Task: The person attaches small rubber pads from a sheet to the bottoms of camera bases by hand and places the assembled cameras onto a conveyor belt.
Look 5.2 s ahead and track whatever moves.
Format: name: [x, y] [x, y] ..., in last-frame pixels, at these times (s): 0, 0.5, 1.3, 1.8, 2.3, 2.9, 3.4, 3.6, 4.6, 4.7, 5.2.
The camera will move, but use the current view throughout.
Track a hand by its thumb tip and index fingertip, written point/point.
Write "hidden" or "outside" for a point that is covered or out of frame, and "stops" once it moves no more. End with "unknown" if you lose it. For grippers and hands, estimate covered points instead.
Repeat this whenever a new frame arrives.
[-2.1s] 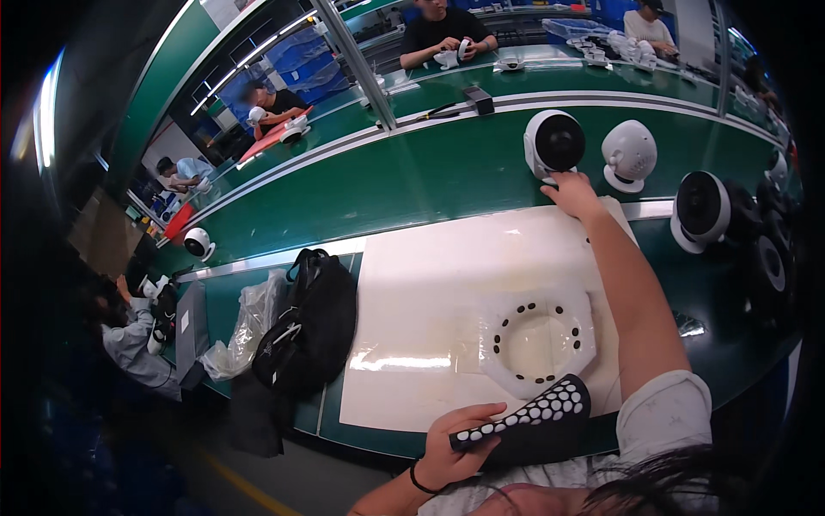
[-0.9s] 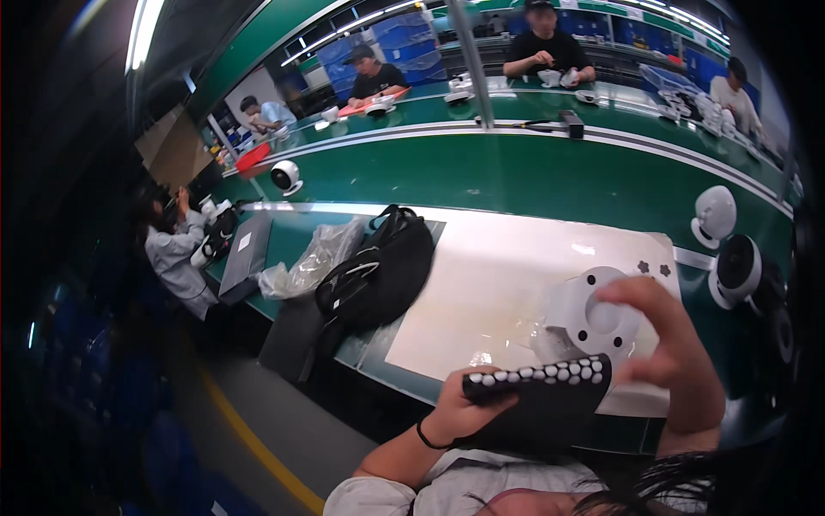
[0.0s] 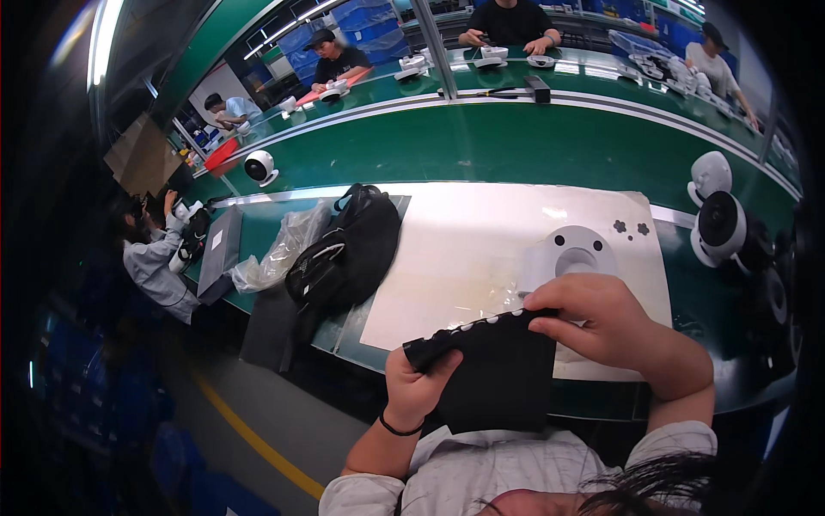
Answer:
white camera with black face: [567, 261] [567, 261] [567, 261] [567, 261] [556, 272] [579, 177] [608, 146] stops
small black rubber pad: hidden [510, 315] [570, 236] [592, 202] [592, 190] hidden hidden hidden hidden hidden hidden
left hand: [459, 353]/[456, 338] [470, 361]/[464, 353] [472, 366]/[469, 358] [468, 362]/[463, 352] [473, 349]/[474, 335] [473, 357]/[476, 337] [474, 364]/[474, 351] [475, 368]/[473, 357] [462, 361]/[461, 345] [457, 363]/[451, 340] [441, 354]/[430, 330]
right hand: [540, 330]/[534, 308] [538, 339]/[522, 323] [569, 304]/[564, 256] [592, 216]/[594, 202] [604, 234]/[610, 154] [603, 138]/[608, 97] [567, 172]/[562, 141] [562, 181]/[559, 149] [666, 251]/[685, 222] [666, 252]/[687, 222] [680, 236]/[678, 204]

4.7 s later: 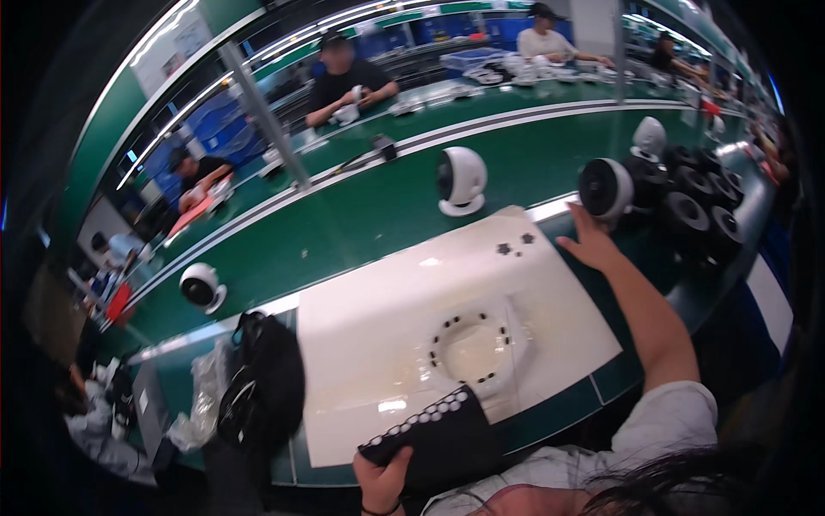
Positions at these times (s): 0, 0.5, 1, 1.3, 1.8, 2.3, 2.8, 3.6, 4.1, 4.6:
black sheet of rubber pads: [441, 441] [433, 445] [441, 445] [442, 447] [442, 446] [442, 445] [441, 445] [442, 443] [442, 443] [459, 441]
white camera with black face: [605, 190] [590, 208] [507, 282] [473, 333] [466, 336] stops
small black rubber pad: hidden hidden hidden [457, 237] [462, 247] [489, 290] [482, 296] stops
small black rubber pad: hidden hidden [522, 182] [467, 229] [449, 263] [474, 228] [472, 282] [451, 303] [447, 303] [442, 304]
left hand: [409, 449]/[392, 432] [391, 446]/[369, 428] [406, 444]/[395, 431] [415, 459]/[403, 454] [417, 460]/[404, 456] [416, 461]/[404, 457] [412, 458]/[399, 450] [415, 457]/[404, 448] [413, 455]/[404, 446] [425, 447]/[418, 442]
right hand: [559, 241]/[569, 203] [566, 222]/[552, 196] [522, 240]/[517, 189] [477, 283]/[469, 230] [478, 312]/[462, 242] [496, 290]/[479, 230] [520, 313]/[485, 283] [470, 312]/[462, 298] [472, 347]/[450, 294] [482, 361]/[453, 296]

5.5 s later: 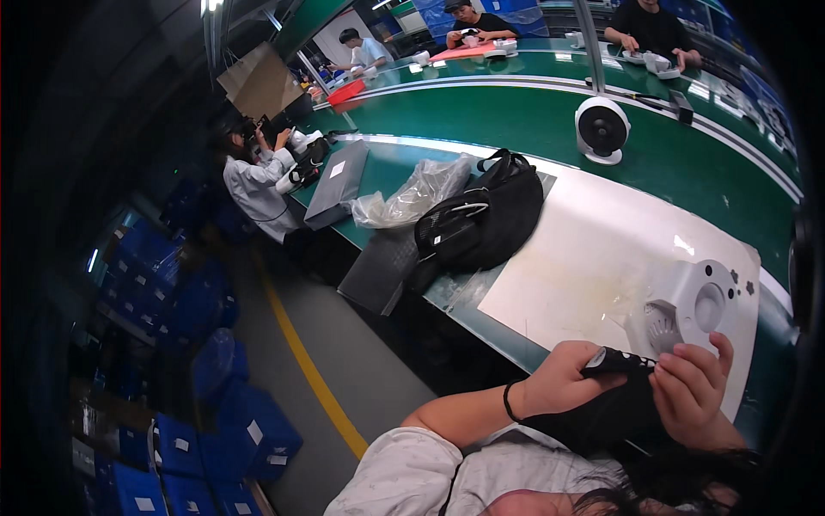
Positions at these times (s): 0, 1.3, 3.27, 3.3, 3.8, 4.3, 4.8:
black sheet of rubber pads: [606, 402] [618, 399] [642, 403] [642, 403] [642, 403] [641, 401] [639, 410]
white camera with black face: [690, 304] [690, 304] [690, 304] [690, 304] [690, 304] [692, 309] [683, 321]
small black rubber pad: [731, 293] [731, 293] [731, 293] [731, 293] [731, 293] [725, 296] [715, 309]
small black rubber pad: [708, 271] [708, 271] [708, 271] [708, 271] [708, 271] [701, 272] [686, 292]
left hand: [617, 380]/[618, 370] [608, 383]/[611, 374] [622, 389]/[635, 364] [622, 389]/[635, 362] [623, 390]/[636, 366] stops
right hand: [663, 379]/[665, 374] [632, 407]/[621, 401] [692, 364]/[698, 355] [692, 365]/[698, 355] [695, 366]/[703, 353] [704, 347]/[714, 307] [693, 362]/[694, 322]

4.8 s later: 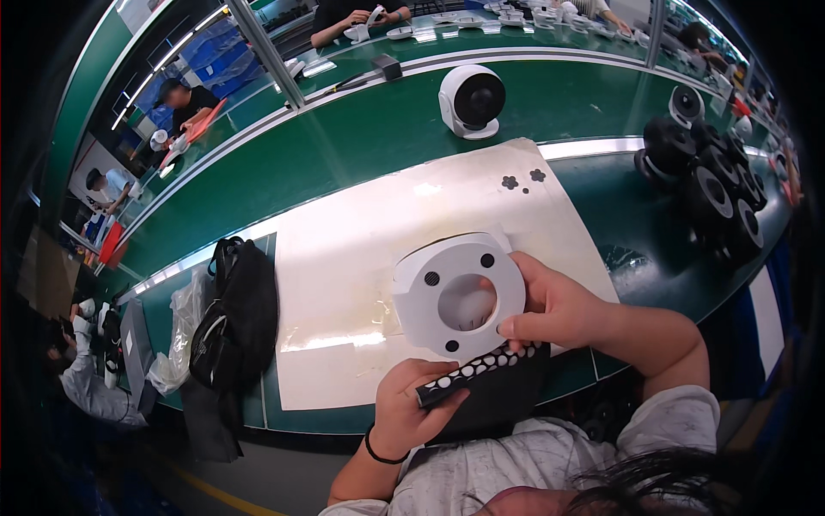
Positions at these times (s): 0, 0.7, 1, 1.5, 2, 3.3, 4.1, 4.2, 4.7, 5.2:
black sheet of rubber pads: [492, 391] [497, 380] [478, 389] [478, 386] [472, 385] [477, 384] stops
white camera with black face: [459, 297] [469, 280] [455, 240] [413, 91] [546, 91] stops
white camera with black face: [472, 101] [472, 101] [472, 101] [472, 101] [472, 101] [464, 56] [382, 245] [380, 249] [389, 238] [394, 236]
small black rubber pad: [487, 261] [499, 250] [525, 211] hidden hidden hidden hidden hidden hidden hidden
small black rubber pad: [432, 277] [446, 265] [472, 226] hidden hidden hidden hidden hidden hidden hidden
left hand: [462, 391]/[454, 367] [466, 394]/[457, 372] [449, 404]/[442, 385] [447, 408]/[442, 385] [444, 408]/[439, 385] [443, 402]/[438, 379] stops
right hand: [505, 322]/[480, 277] [509, 312]/[485, 274] [521, 281]/[507, 238] [455, 145]/[444, 137] [487, 140]/[488, 136] [558, 40]/[511, 30] [429, 174]/[392, 171] [428, 187]/[384, 180] [433, 189]/[388, 170] [442, 186]/[392, 163]

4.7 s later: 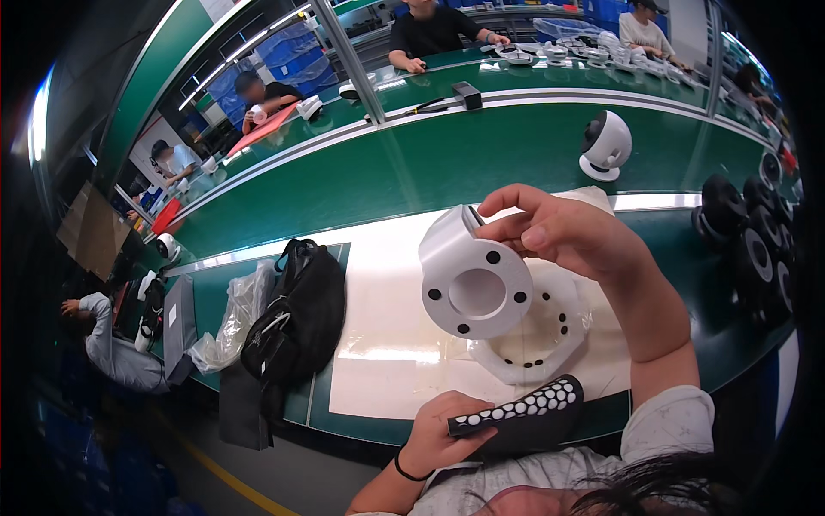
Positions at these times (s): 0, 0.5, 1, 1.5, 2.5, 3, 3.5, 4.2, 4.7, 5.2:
black sheet of rubber pads: [523, 415] [526, 417] [525, 416] [487, 406] [477, 413] [477, 415] [474, 416] stops
white camera with black face: [473, 273] [478, 273] [479, 273] [476, 275] [453, 315] [452, 317] [449, 318] [449, 322] stops
left hand: [491, 430]/[492, 407] [492, 430]/[491, 408] [493, 429]/[491, 407] [459, 385]/[446, 356] [450, 381]/[448, 372] [448, 382]/[447, 376] [445, 381]/[441, 378] [443, 385]/[440, 380] [436, 383]/[433, 382] [438, 386]/[431, 385]
right hand: [528, 241]/[483, 211] [537, 240]/[488, 206] [547, 238]/[492, 201] [552, 244]/[492, 205] [516, 341]/[458, 271] [515, 358]/[457, 283] [520, 391]/[457, 298] [528, 394]/[457, 294] [525, 418]/[457, 330] [519, 394]/[453, 296]

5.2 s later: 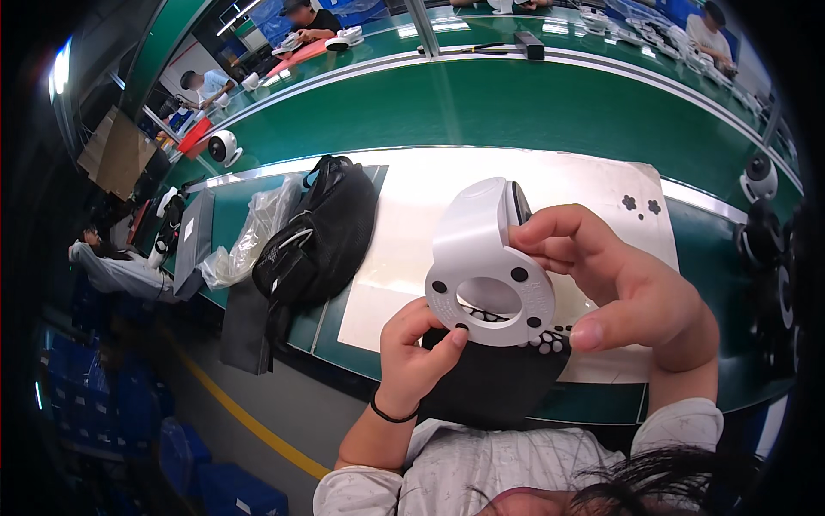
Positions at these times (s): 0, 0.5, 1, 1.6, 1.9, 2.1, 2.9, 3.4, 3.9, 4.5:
black sheet of rubber pads: [492, 374] [494, 375] [495, 375] [493, 365] [468, 367] [468, 363] [471, 363] [466, 363] [467, 363] hidden
white camera with black face: [487, 263] [487, 267] [486, 267] [493, 237] [565, 124] [633, 120] [675, 141] [636, 117] [629, 113] [662, 125]
left hand: [466, 331]/[458, 328] [466, 331]/[459, 330] [463, 331]/[460, 330] [458, 325]/[458, 323] [425, 320]/[434, 321] [418, 314]/[431, 317] [425, 321]/[436, 325] stops
right hand: [578, 353]/[514, 227] [563, 340]/[510, 225] [561, 334]/[509, 220] [587, 208]/[532, 155] [626, 97]/[606, 86] [657, 97]/[649, 90] [629, 140]/[637, 138] [607, 159]/[618, 156] [606, 158]/[623, 145] [622, 160]/[636, 151]

